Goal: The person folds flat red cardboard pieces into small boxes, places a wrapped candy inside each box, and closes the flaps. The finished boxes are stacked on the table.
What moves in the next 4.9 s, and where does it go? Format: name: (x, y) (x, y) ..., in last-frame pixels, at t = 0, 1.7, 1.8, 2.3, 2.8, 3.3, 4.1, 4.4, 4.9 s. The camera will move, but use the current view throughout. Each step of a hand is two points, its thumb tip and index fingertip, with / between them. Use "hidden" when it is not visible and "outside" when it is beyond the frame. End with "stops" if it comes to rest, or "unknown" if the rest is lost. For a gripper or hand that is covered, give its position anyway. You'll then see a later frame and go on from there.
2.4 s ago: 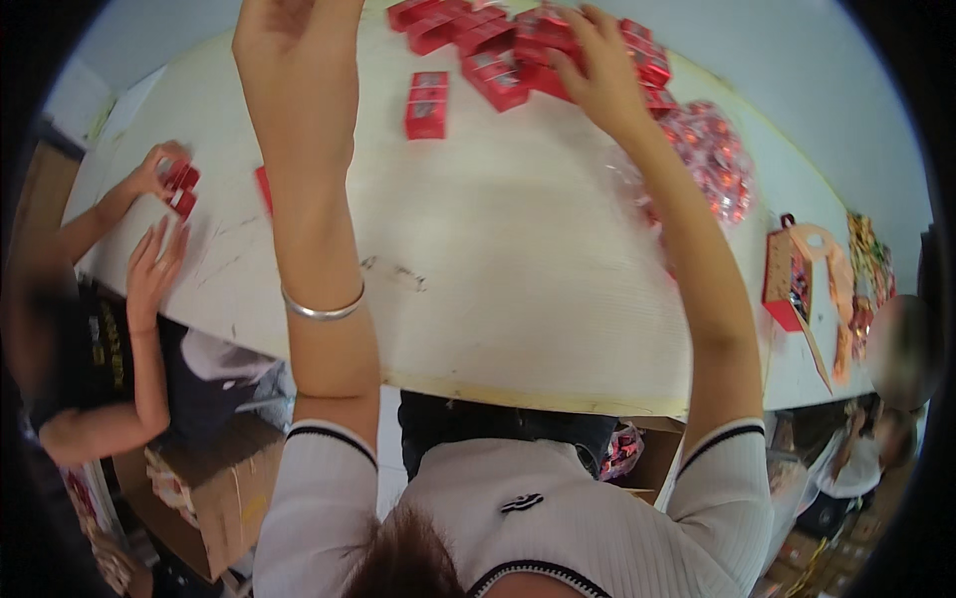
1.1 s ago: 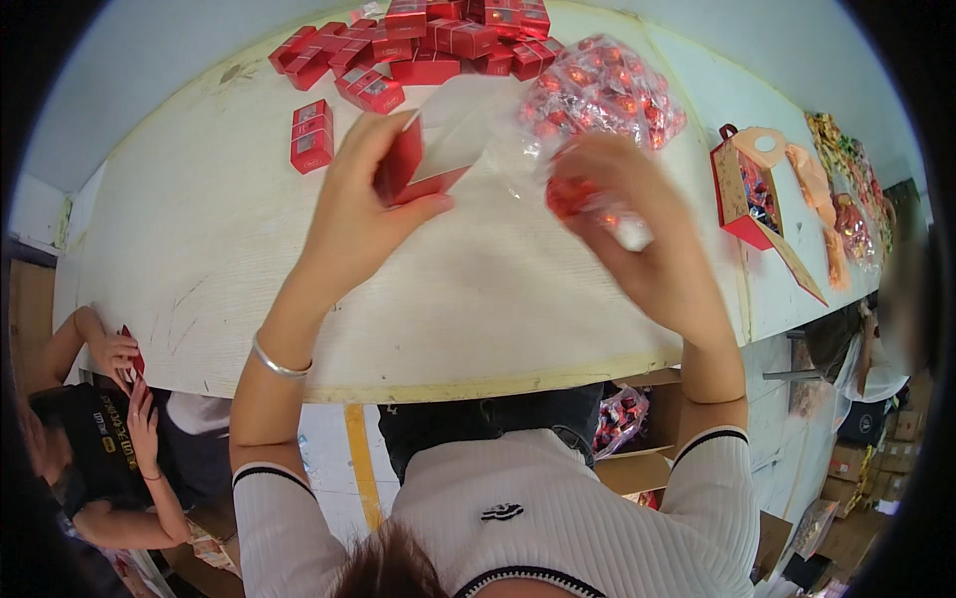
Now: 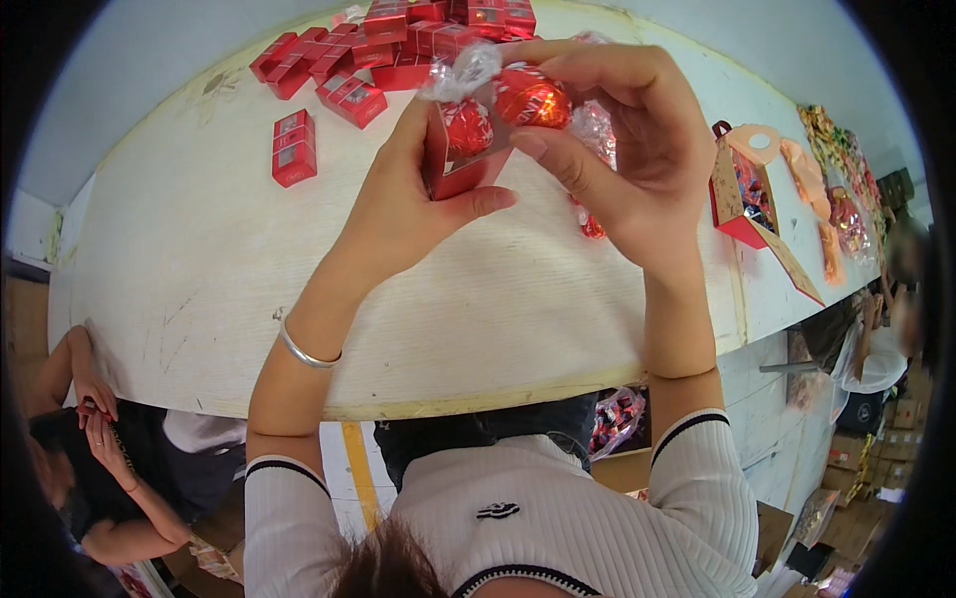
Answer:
small red cardboard box: (463, 158) (480, 189) (482, 191) (467, 175) (464, 173) (460, 181) (315, 84) (308, 99) (300, 116)
left hand: (509, 196)/(462, 132) (506, 181)/(489, 116) (503, 182)/(489, 122) (490, 166)/(434, 87) (498, 170)/(446, 61) (495, 170)/(459, 57) (357, 80)/(332, 50) (366, 95)/(354, 66) (387, 239)/(382, 232)
right hand: (526, 137)/(541, 49) (521, 105)/(490, 64) (515, 114)/(483, 70) (520, 92)/(469, 65) (495, 110)/(461, 73) (485, 120)/(459, 91) (608, 37)/(603, 3) (684, 105)/(654, 53) (598, 187)/(587, 162)

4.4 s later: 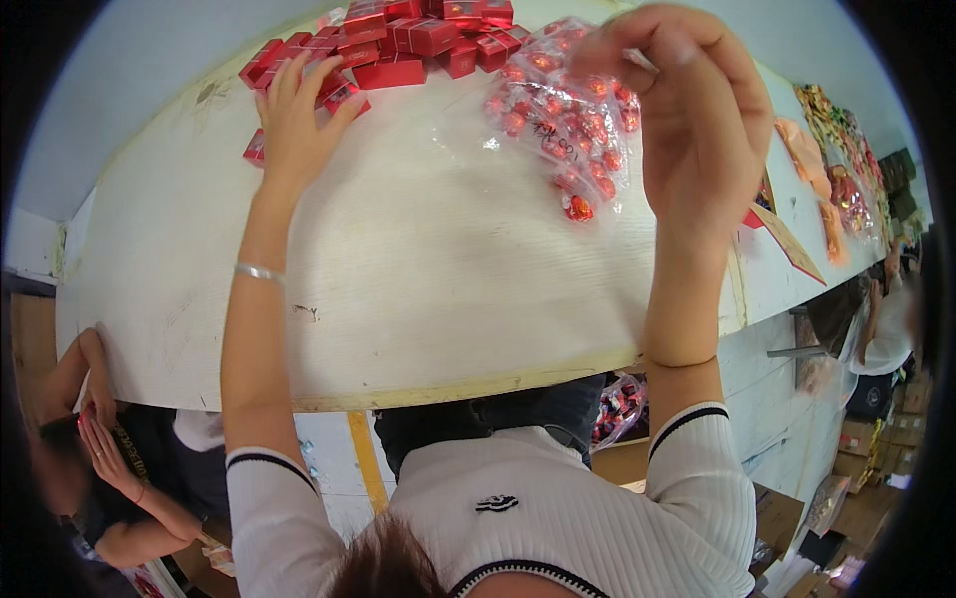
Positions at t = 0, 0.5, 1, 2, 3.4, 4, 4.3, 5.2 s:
small red cardboard box: hidden hidden hidden hidden (410, 161) (457, 170) (428, 188) (372, 183)
pair of red wrapped candies: hidden hidden (604, 191) (496, 225) (503, 106) (594, 100) (459, 124) hidden
left hand: (347, 95)/(333, 68) (368, 232)/(363, 225) (420, 214)/(422, 216) (438, 215)/(434, 211) (448, 191)/(398, 107) (504, 193)/(459, 134) (485, 182)/(445, 100) (404, 161)/(385, 118)
right hand: (634, 70)/(601, 23) (585, 172)/(572, 147) (616, 141)/(587, 132) (508, 170)/(468, 191) (505, 124)/(507, 89) (591, 81)/(590, 17) (447, 134)/(429, 92) (424, 130)/(407, 96)

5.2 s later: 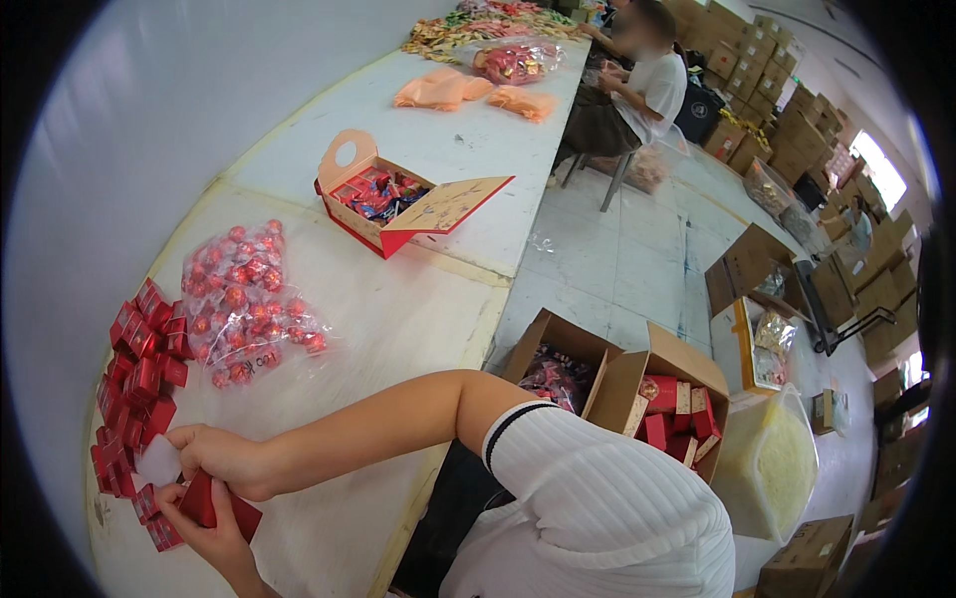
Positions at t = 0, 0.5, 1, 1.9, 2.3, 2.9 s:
small red cardboard box: (218, 505) (202, 482) (217, 472) (150, 413) (195, 457) (195, 457)
left hand: (208, 487)/(176, 475) (205, 484)/(154, 479) (209, 477)/(143, 459) (160, 420)/(118, 402) (357, 533)/(300, 509) (372, 552)/(326, 550)
right hand: (189, 473)/(164, 467) (152, 422)/(154, 468) (164, 457)/(154, 450) (273, 419)/(215, 382) (303, 339)/(277, 339) (308, 383)/(285, 363)

